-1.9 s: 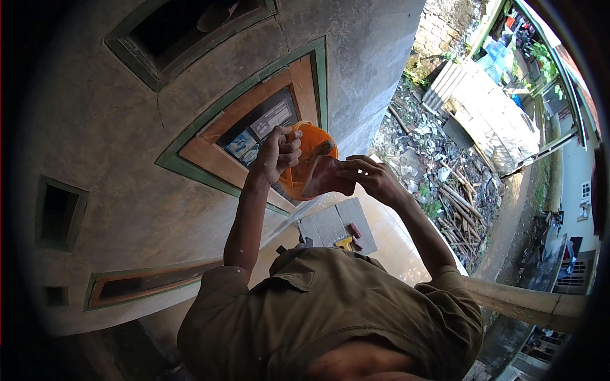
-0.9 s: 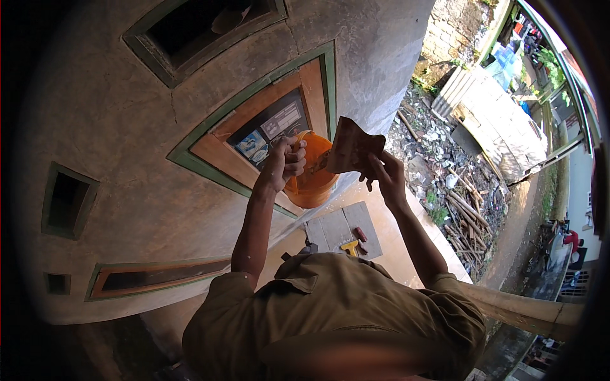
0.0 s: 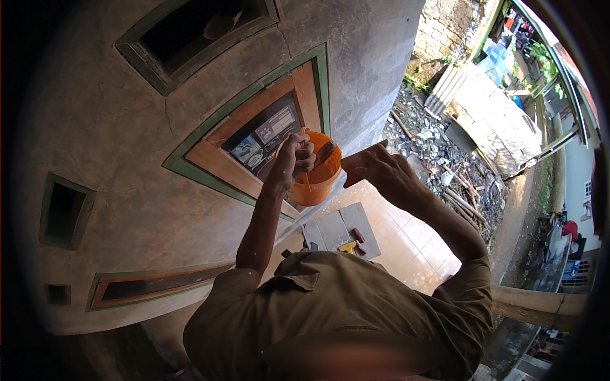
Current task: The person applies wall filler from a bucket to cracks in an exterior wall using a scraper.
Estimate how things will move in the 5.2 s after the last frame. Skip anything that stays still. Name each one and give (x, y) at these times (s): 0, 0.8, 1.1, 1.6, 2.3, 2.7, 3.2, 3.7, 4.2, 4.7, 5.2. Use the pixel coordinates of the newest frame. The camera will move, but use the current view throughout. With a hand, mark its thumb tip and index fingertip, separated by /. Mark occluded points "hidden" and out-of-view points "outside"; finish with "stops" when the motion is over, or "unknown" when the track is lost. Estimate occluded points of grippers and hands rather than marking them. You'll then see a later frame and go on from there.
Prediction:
small orange plastic bucket: (311, 169) (311, 178) (304, 177) (299, 167) (307, 179) (306, 179) (311, 178) (302, 182) (304, 181) (296, 179) (303, 185)
wide red plastic scraper: (362, 163) (346, 169) (327, 185) (342, 188) (353, 141) (350, 143) (327, 147) (322, 152) (316, 160) (326, 163) (310, 186)
narrow metal putty knife: (322, 155) (324, 164) (319, 167) (307, 160) (318, 171) (316, 169) hidden hidden hidden hidden hidden
left hand: (304, 135)/(303, 144) (298, 141)/(302, 151) (292, 138)/(297, 151) (283, 136)/(287, 148) (292, 149)/(292, 162) (304, 153)/(301, 165) (300, 156)/(295, 167) (293, 156)/(289, 169) (297, 157)/(293, 171) (290, 151)/(293, 161) (302, 158)/(306, 167)
right hand: (368, 175)/(360, 173) (365, 173)/(360, 167) (353, 177)/(343, 175) (363, 180)/(355, 177) (365, 150)/(365, 155) (360, 155)/(360, 160) (332, 161)/(334, 165) (328, 167)/(329, 168) (318, 170)/(319, 169) (335, 165)/(334, 164) (313, 170)/(319, 171)

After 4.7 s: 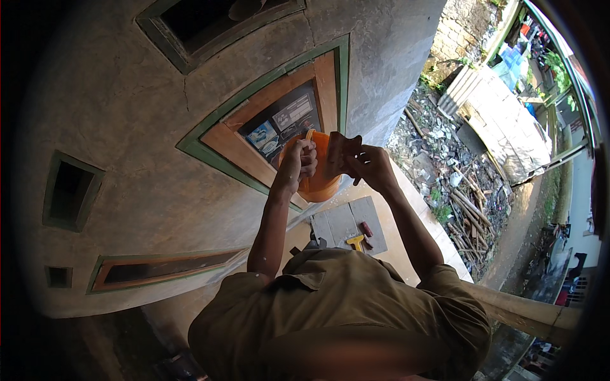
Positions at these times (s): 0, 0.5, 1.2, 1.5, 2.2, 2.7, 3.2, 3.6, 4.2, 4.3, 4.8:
small orange plastic bucket: (313, 169) (320, 175) (330, 175) (331, 174) (327, 176) (326, 166) (319, 161) (320, 160) (326, 161) (324, 161) (325, 154)
wide red plastic scraper: (343, 154) (325, 176) (337, 182) (335, 178) (346, 159) (350, 148) (355, 139) (352, 145) (359, 142) (367, 137) (356, 150)
left hand: (308, 139)/(311, 150) (319, 147)/(323, 156) (331, 149)/(326, 161) (330, 146)/(326, 158) (325, 147)/(321, 159) (316, 136)/(321, 144) (307, 130)/(311, 139) (308, 127)/(311, 138) (312, 129)/(316, 140) (312, 128)/(316, 140) (312, 123)/(315, 134)
right hand: (352, 157)/(351, 156) (328, 161)/(334, 162) (321, 178)/(323, 158) (324, 170)/(328, 154) (364, 165)/(366, 156) (376, 163)/(377, 150) (374, 160)/(377, 148) (374, 158)/(373, 150) (378, 161)/(369, 162) (384, 157)/(374, 159) (376, 161)/(367, 155)

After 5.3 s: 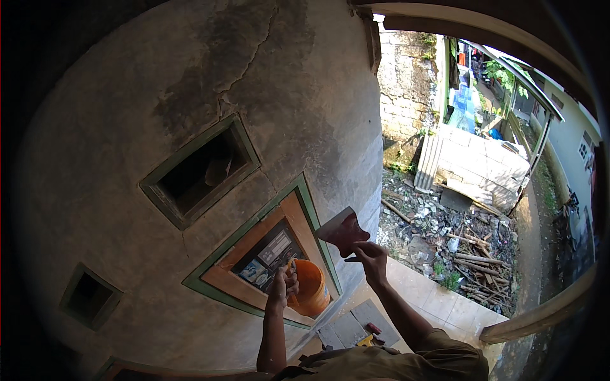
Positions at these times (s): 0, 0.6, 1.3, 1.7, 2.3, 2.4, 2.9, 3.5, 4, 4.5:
small orange plastic bucket: (305, 288) (294, 288) (294, 276) (292, 285) (280, 287) (282, 287) (283, 286) (279, 292) (277, 295) (274, 300)
wide red plastic scraper: (343, 231) (282, 2) (293, 15) (300, 11) outside (274, 1) (321, 17) (258, 8) (316, 35) (240, 13)
left hand: (286, 264)/(292, 272) (274, 268)/(280, 275) (271, 259)/(277, 266) (270, 264)/(275, 272) (259, 268)/(263, 276) (260, 267)/(265, 275) (260, 269)/(265, 276) (253, 275)/(259, 281) (251, 276)/(256, 283) (247, 283)/(253, 289)
right hand: (356, 247)/(354, 244) (301, 5)/outside (302, 17)/(324, 16) outside outside outside (323, 1)/(330, 11) outside (325, 15)/(322, 33) outside/(256, 1)

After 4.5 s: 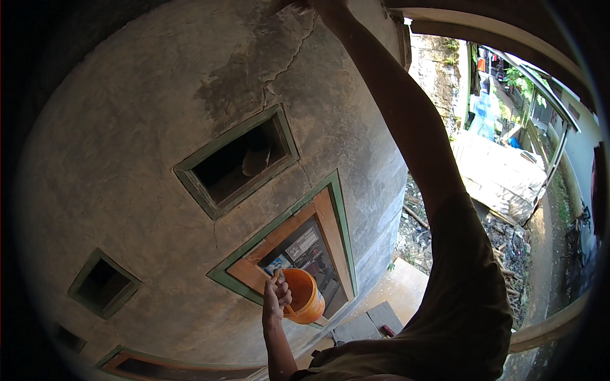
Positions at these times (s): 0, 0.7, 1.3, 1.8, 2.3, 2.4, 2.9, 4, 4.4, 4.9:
wide red plastic scraper: (286, 5) (348, 58) (275, 59) (303, 72) (296, 79) (310, 69) (341, 13) (333, 29) (344, 20) (340, 7)
right hand: outside (351, 40)/(352, 58) (278, 56)/(282, 58) (312, 73)/(312, 71) (309, 77)/(307, 79) (320, 69)/(320, 70) (348, 5)/(347, 4) (353, 40)/(341, 31) (338, 6)/(340, 14) outside

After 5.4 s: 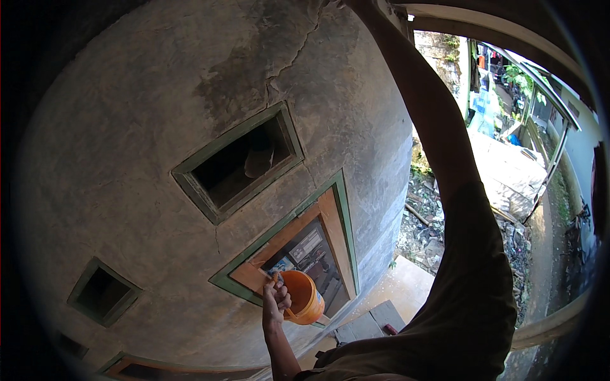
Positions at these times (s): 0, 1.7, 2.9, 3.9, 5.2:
small orange plastic bucket: (299, 297) (302, 307) (339, 285) (352, 289) (344, 283)
wide red plastic scraper: (339, 3) (353, 23) (353, 279) (354, 297) (351, 290)
left hand: (270, 280)/(279, 287) (272, 288)/(280, 294) (327, 267)/(335, 276) (348, 269)/(349, 279) (335, 265)/(340, 277)
right hand: outside (358, 6)/(359, 19) (363, 272)/(364, 273) (349, 284)/(352, 282) (352, 282)/(353, 277)

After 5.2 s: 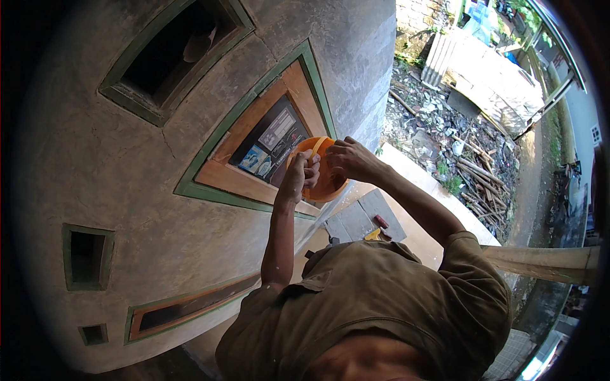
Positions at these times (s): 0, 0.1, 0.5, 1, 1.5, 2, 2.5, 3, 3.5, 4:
small orange plastic bucket: (319, 170) (317, 169) (319, 177) (312, 173) (306, 176) (305, 179) (296, 175) stops
wide red plastic scraper: (329, 178) (323, 182) (322, 186) (316, 180) (307, 181) (307, 185) (298, 187) (290, 184) (293, 182) (297, 182)
narrow metal putty knife: hidden hidden hidden (315, 157) (311, 161) (309, 176) (315, 156) (325, 139) (329, 135) (344, 36)
left hand: (307, 149)/(314, 164) (305, 149)/(312, 163) (302, 152)/(308, 164) (294, 149)/(301, 159) (282, 143)/(296, 154) (284, 149)/(293, 161) (271, 151)/(283, 163) (262, 149)/(275, 161) (262, 148)/(275, 160) (268, 152)/(279, 163)
right hand: (331, 169)/(331, 163) (331, 172)/(334, 167) (324, 179)/(323, 171) (322, 159)/(322, 154) (317, 160)/(318, 155) (312, 174)/(317, 173) (327, 131)/(332, 141) (346, 119)/(354, 130) (352, 115)/(358, 127) (382, 15)/(393, 39)

